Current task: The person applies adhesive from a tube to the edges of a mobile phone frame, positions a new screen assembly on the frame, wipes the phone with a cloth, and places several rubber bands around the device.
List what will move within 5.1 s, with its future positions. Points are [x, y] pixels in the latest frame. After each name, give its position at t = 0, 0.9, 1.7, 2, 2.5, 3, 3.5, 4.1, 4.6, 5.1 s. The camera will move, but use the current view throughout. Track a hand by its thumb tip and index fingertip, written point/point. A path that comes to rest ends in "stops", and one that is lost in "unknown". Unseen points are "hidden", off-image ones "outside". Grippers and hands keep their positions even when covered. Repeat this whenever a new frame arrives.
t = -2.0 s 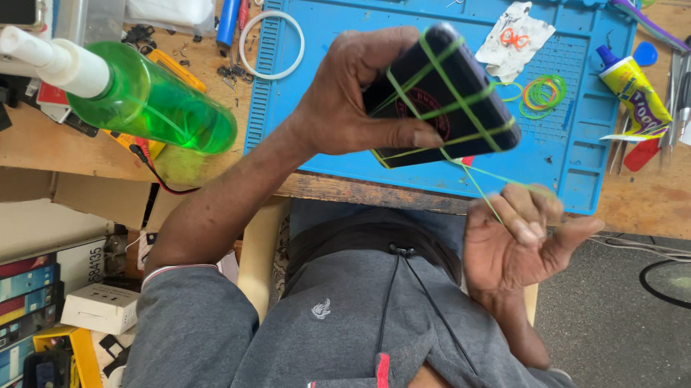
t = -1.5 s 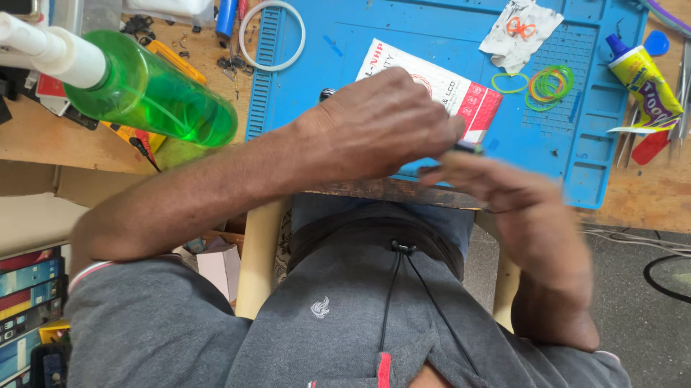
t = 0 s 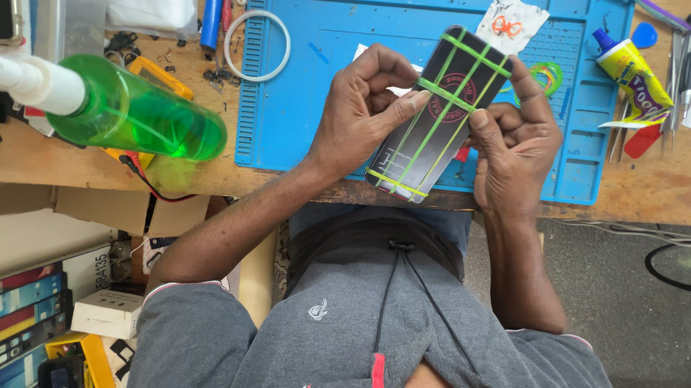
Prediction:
black mobile phone: [439, 114] [424, 76] [429, 85] [425, 87] [435, 72] [429, 68] [452, 89] [439, 53] [417, 23] [454, 88]
green rubber band: [446, 95] [440, 70] hidden hidden [447, 73] [446, 62] [462, 88] [458, 42] outside [449, 87]
yellow-green rubber band: hidden hidden [442, 68] [434, 75] [569, 28] [442, 90] [442, 96] [440, 71] [500, 140] [511, 157]
left hand: [421, 96]/[413, 76] [402, 87]/[411, 32] [409, 96]/[423, 45] [418, 102]/[442, 45] [406, 79]/[417, 51] [403, 75]/[411, 45] [425, 93]/[433, 63] [446, 71]/[443, 57] [410, 23]/[413, 8] [431, 101]/[417, 70]
right hand: [473, 113]/[511, 65] [545, 73]/[554, 70] [474, 64]/[476, 59] [464, 75]/[463, 66] [600, 35]/[596, 40] [457, 139]/[456, 124] [446, 122]/[442, 117] [466, 151]/[466, 134] [635, 274]/[600, 271] [687, 170]/[536, 133]

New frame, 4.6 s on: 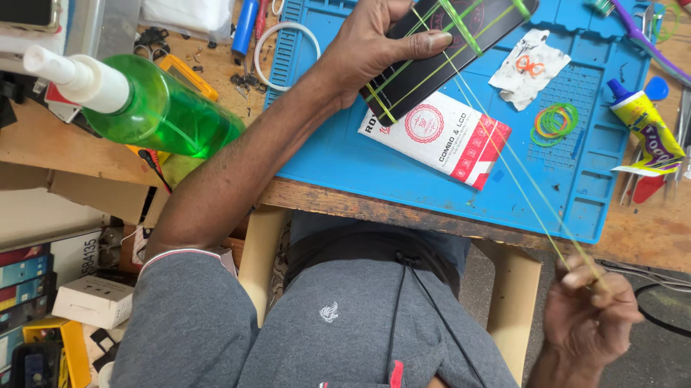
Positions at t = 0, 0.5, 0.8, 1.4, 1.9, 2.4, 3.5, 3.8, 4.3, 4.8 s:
black mobile phone: [445, 48] [476, 115] [498, 158] [450, 62] [477, 82] [486, 106] [473, 74] [475, 75] [471, 75] [455, 67]
green rubber band: [460, 26] [472, 114] [469, 91] [464, 46] [466, 88] [494, 105] [480, 69] [483, 67] [480, 71] [468, 63]
yellow-green rubber band: [507, 167] [522, 185] [447, 167] [468, 155] [512, 186] [471, 123] [465, 87] [469, 90] [470, 96] [460, 106]
left hand: [439, 48]/[442, 34] [453, 124]/[443, 94] [465, 148]/[457, 125] [442, 76]/[449, 45] [448, 119]/[448, 86] [466, 130]/[464, 99] [470, 93]/[464, 68] [475, 92]/[469, 64] [471, 96]/[461, 59] [452, 87]/[451, 58]
right hand: [625, 307]/[592, 301] [684, 216]/[546, 165] [476, 207]/[457, 153] [489, 267]/[483, 244] [652, 267]/[562, 213] [473, 235]/[463, 173] [455, 156]/[472, 149] [453, 153]/[474, 144] [458, 146]/[474, 147] [485, 194]/[494, 194]

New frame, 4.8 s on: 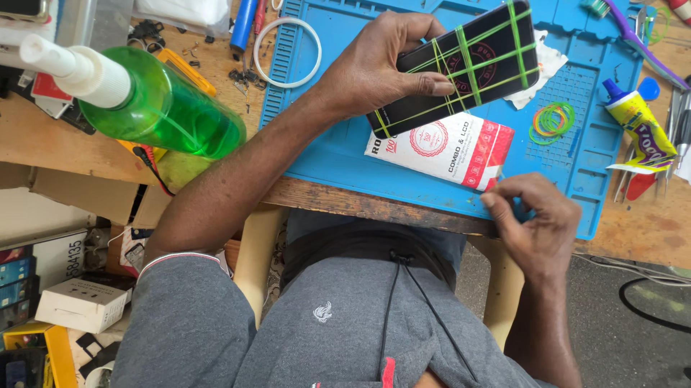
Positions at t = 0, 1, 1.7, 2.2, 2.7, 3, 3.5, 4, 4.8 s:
black mobile phone: [456, 69] [476, 141] [481, 95] [480, 90] [482, 89] [478, 94] [461, 128] [454, 147] [468, 91]
green rubber band: [469, 66] [473, 140] [495, 92] [493, 88] [495, 79] [494, 85] [486, 125] [481, 149] [496, 81]
yellow-green rubber band: [459, 108] [555, 168] [475, 113] [469, 100] [475, 94] [472, 97] [462, 127] [457, 147] [469, 99]
left hand: [453, 89]/[452, 60] [449, 142]/[445, 116] [476, 114]/[483, 86] [479, 109]/[468, 85] [465, 83]/[467, 51] [465, 89]/[457, 60] [464, 118]/[460, 85] [460, 138]/[461, 108] [465, 80]/[485, 45]
right hand: [482, 194]/[492, 194] outside/[557, 166] [479, 151]/[485, 146] [488, 139]/[494, 135] [533, 123]/[542, 117] [525, 125]/[537, 112] [510, 91]/[508, 76] [532, 86]/[500, 82] [518, 124]/[554, 77]

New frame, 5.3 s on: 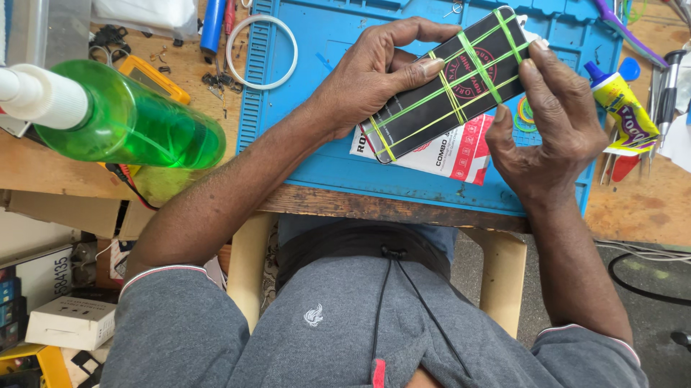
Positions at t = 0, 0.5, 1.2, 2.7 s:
black mobile phone: [445, 85] [452, 83] [457, 91] [426, 60]
green rubber band: [480, 68] [482, 63] [493, 75] [440, 6]
yellow-green rubber band: [449, 92] [453, 89] [462, 96] [430, 45]
left hand: [440, 68]/[458, 33] [444, 67]/[461, 30] [452, 75]/[471, 37] [419, 56]/[418, 10]
right hand: [497, 101]/[523, 60] [466, 120]/[501, 68] [472, 125]/[520, 59] [545, 79]/[551, 64]

